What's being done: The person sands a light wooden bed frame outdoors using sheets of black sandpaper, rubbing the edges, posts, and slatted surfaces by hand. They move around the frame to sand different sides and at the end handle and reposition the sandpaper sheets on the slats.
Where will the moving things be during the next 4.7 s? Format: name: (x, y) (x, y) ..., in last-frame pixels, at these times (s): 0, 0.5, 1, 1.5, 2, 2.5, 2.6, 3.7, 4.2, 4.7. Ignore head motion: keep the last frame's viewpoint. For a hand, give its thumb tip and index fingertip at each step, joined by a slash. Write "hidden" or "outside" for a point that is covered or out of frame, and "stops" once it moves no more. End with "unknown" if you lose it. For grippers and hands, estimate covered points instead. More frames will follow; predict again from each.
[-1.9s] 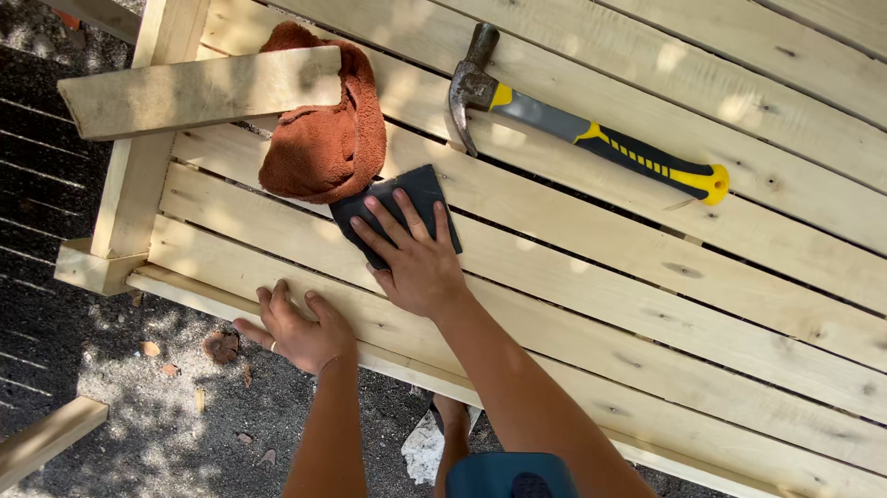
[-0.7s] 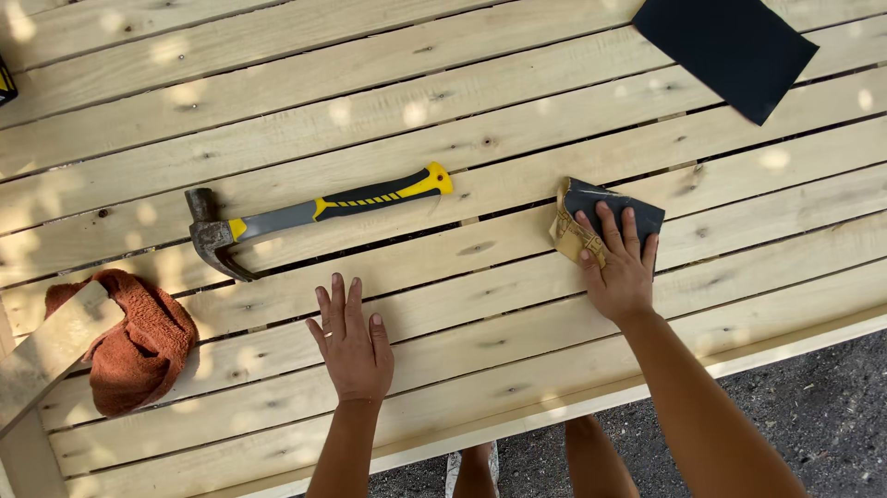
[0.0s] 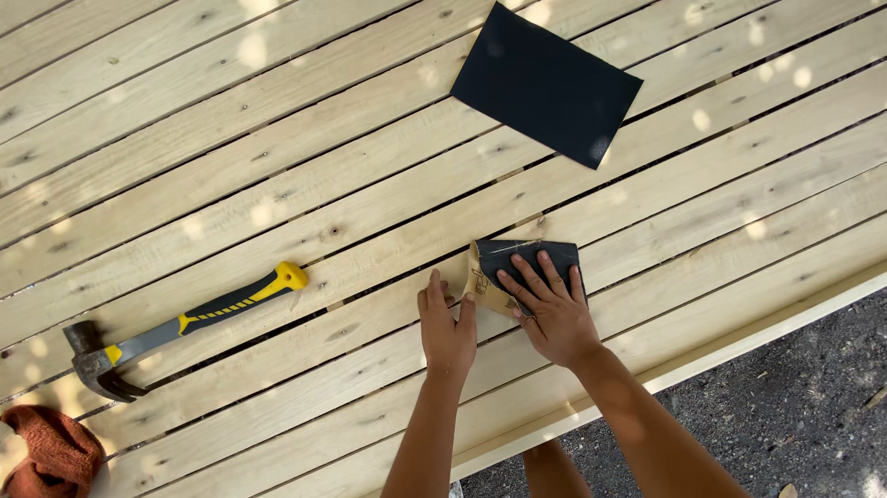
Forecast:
folded worn black sandpaper: (527, 277) (677, 244) (745, 284) (726, 299) (717, 308) (706, 316) (705, 317) (694, 324) (697, 328) (704, 327)
left hand: (469, 295)/(434, 268) (533, 261)/(534, 258) (544, 255)/(538, 216) (537, 273)/(521, 231) (529, 280)/(512, 238) (562, 196)/(553, 155) (563, 181)/(556, 140) (592, 179)/(593, 166) (563, 216)/(556, 180) (569, 233)/(559, 192)
right hand: (513, 308)/(498, 272) (655, 279)/(678, 228) (692, 284)/(733, 255) (671, 290)/(720, 268) (665, 303)/(711, 276) (657, 309)/(703, 281) (656, 310)/(702, 282) (646, 316)/(691, 288) (647, 321)/(692, 293) (653, 322)/(697, 296)

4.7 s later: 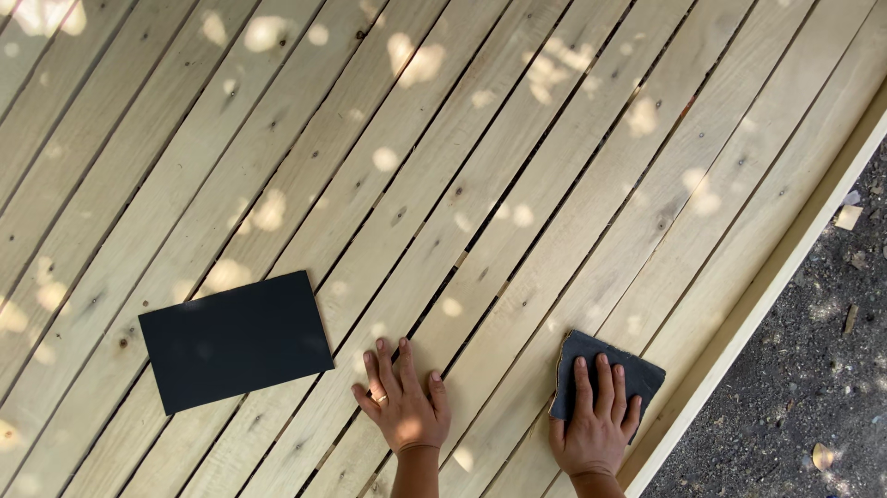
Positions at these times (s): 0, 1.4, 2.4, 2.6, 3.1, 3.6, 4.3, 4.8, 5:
folded worn black sandpaper: (606, 385) (584, 345) (505, 99) stops
smooth rectangular black sandpaper sheet: (236, 342) (236, 342) (236, 342) (236, 342) (236, 342) (226, 320) (268, 311) (261, 383) (278, 410)
left hand: (433, 372)/(401, 341) (427, 353)/(398, 321) (434, 342)/(405, 309) (437, 342)/(407, 307) (450, 347)/(421, 312) (262, 332)/(195, 341) (271, 349)/(270, 365) (289, 407)/(291, 393) (312, 425)/(313, 408)
right hand: (558, 405)/(582, 360) (628, 344)/(616, 343) (476, 248)/(482, 189) (430, 271)/(420, 223) (430, 269)/(423, 225) (441, 274)/(436, 231) (435, 266)/(429, 223) (416, 249)/(408, 201) (431, 275)/(418, 226)

